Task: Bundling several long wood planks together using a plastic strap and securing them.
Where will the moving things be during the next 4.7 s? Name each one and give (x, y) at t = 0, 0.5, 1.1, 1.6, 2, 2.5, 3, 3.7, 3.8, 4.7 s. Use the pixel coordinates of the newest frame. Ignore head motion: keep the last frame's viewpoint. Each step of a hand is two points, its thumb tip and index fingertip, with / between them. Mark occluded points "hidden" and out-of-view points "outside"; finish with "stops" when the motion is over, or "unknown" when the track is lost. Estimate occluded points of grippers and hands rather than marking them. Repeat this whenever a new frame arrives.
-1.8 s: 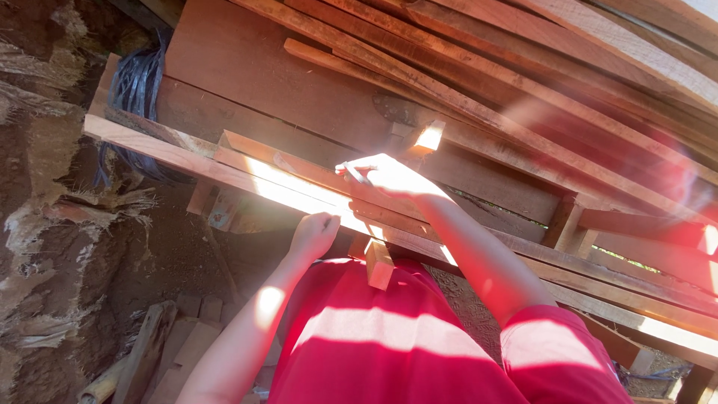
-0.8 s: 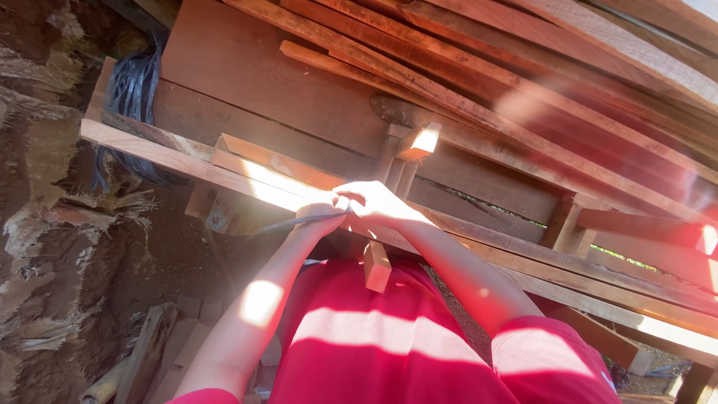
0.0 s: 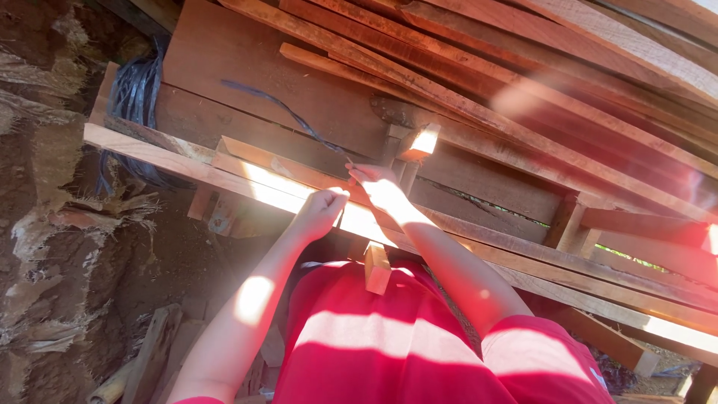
black plastic strap: (347, 174) (346, 190) (342, 199) (345, 198) (349, 196) (344, 194) (347, 190) (349, 186) (349, 187) (346, 197)
left hand: (347, 200)/(333, 219) (359, 165)/(346, 175) (322, 198)/(318, 208) (346, 194)/(342, 192) (350, 199)/(345, 199) (345, 195)/(339, 204) (346, 189)/(341, 193) (350, 188)/(340, 199) (351, 193)/(345, 198) (335, 217)/(334, 228)
right hand: (353, 173)/(350, 169) (354, 192)/(353, 190) (346, 183)/(346, 190) (348, 179)/(351, 186) (346, 178)/(351, 178) (354, 205)/(346, 187) (360, 196)/(352, 183) (354, 171)/(352, 181) (354, 169)/(351, 180) (359, 156)/(355, 167)

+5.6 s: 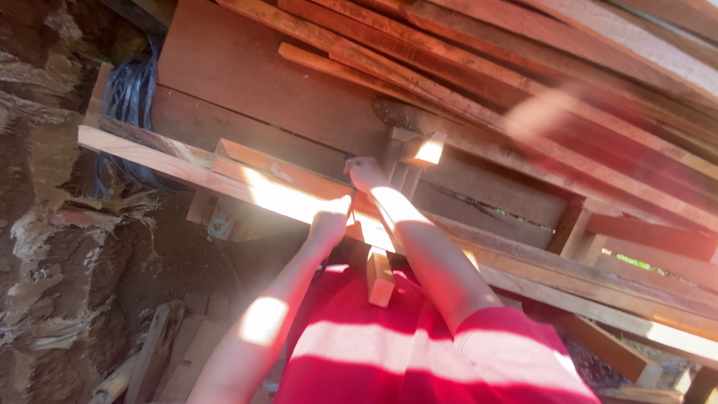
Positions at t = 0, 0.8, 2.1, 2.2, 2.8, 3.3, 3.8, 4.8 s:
left hand: (346, 209)/(346, 216) (347, 228)/(346, 242) (349, 201)/(345, 203) (350, 202)/(345, 203) (355, 197)/(345, 202) (354, 194)/(344, 196) (354, 194)/(348, 201) (353, 193)/(347, 210)
right hand: (348, 164)/(345, 174) (351, 160)/(347, 168) (359, 155)/(353, 166) (357, 156)/(352, 167) (359, 152)/(353, 164) (357, 181)/(360, 184) stops

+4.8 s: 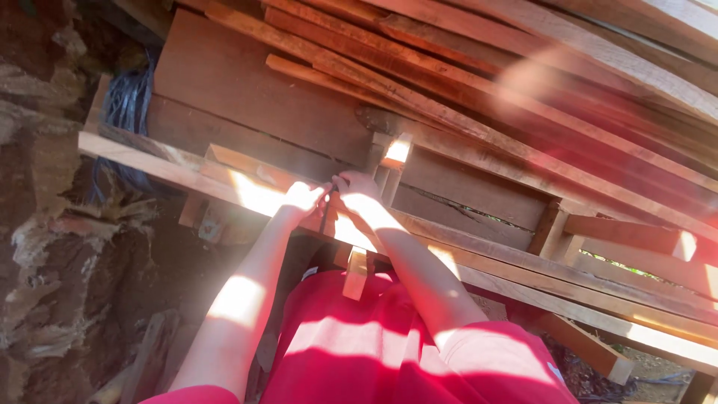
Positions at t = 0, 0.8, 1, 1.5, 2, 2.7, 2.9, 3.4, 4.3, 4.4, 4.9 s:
left hand: (329, 192)/(325, 208) (329, 195)/(327, 208) (329, 194)/(328, 206) (332, 193)/(330, 206) (331, 189)/(328, 198) (329, 195)/(326, 208) (326, 199)/(324, 212) (332, 195)/(330, 211) (321, 131)/(318, 127) (320, 142)/(319, 137) (316, 192)/(310, 189)
right hand: (334, 178)/(338, 186) (336, 184)/(338, 185) (333, 187)/(335, 186) (334, 178)/(337, 181) (336, 179)/(336, 185) (333, 176)/(333, 182) (331, 173)/(331, 177) (332, 164)/(329, 168) (325, 172)/(325, 182) (329, 171)/(326, 179) (325, 172)/(326, 176)

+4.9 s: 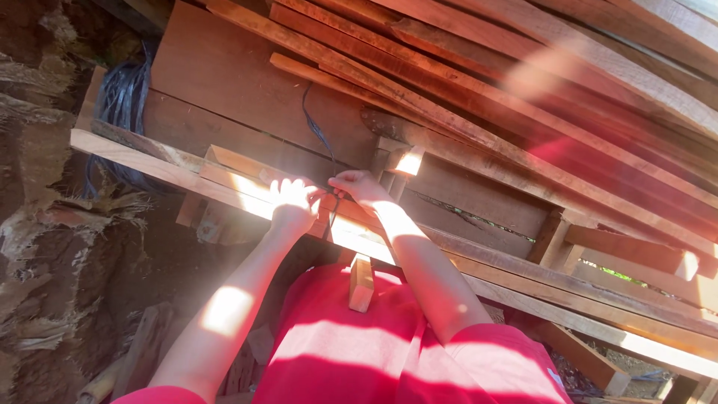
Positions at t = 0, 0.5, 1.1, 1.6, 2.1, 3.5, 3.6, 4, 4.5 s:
left hand: (320, 200)/(314, 196) (337, 185)/(336, 182) (338, 187)/(337, 186) (343, 187)/(341, 187) (343, 180)/(332, 185) (343, 169)/(343, 182) (344, 170)/(344, 182) (336, 172)/(326, 179) (341, 164)/(341, 175)
right hand: (330, 180)/(331, 184) (334, 181)/(338, 180) (338, 191)/(336, 186) (327, 200)/(326, 199) (342, 192)/(342, 185) (337, 212)/(346, 216) (338, 211)/(347, 215) (340, 213)/(345, 210) (339, 217)/(349, 222)

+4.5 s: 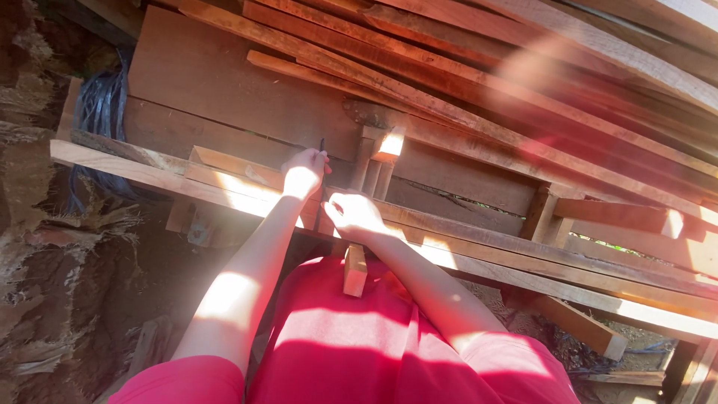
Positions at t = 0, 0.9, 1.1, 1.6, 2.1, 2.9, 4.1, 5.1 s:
black plastic strap: (322, 191) (325, 206) stops
black plastic strap: hidden hidden hidden hidden hidden (155, 91) (376, 240) (431, 278)
left hand: (324, 155)/(325, 168) (327, 182)/(321, 181) (329, 182)/(320, 179) (327, 182)/(323, 179) (196, 172)/(195, 168) (123, 140)/(120, 135) (336, 175)/(335, 167) (467, 236)/(460, 222)
right hand: (326, 208)/(335, 212) (350, 225)/(354, 193) (350, 225)/(355, 194) (342, 219)/(353, 197) (270, 169)/(275, 158) (153, 120)/(162, 111) (338, 175)/(343, 162) (480, 230)/(477, 228)

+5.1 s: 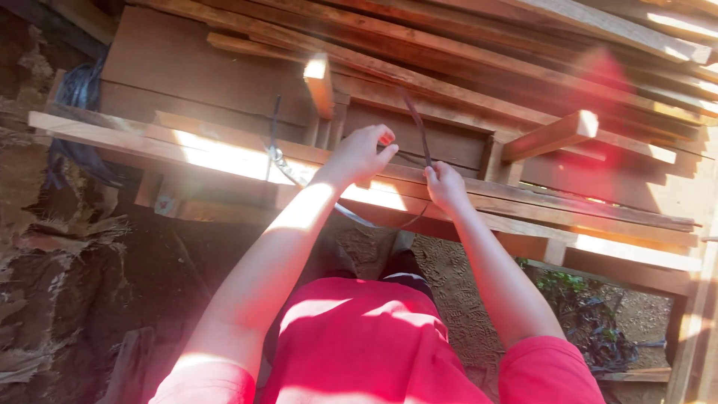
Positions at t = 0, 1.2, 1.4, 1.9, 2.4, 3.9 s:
black plastic strap: (387, 227) (414, 224) (391, 233) (397, 289) (399, 281) (437, 235)
left hand: (393, 149)/(389, 142) (427, 184)/(419, 172) (419, 177)/(417, 173) (419, 169)/(412, 174) (440, 172)/(437, 171) (446, 162)/(440, 175)
right hand: (426, 171)/(426, 174) (446, 176)/(443, 177) (452, 191)/(441, 180) (435, 237)/(426, 236) (428, 224)/(415, 236) (461, 209)/(454, 202)

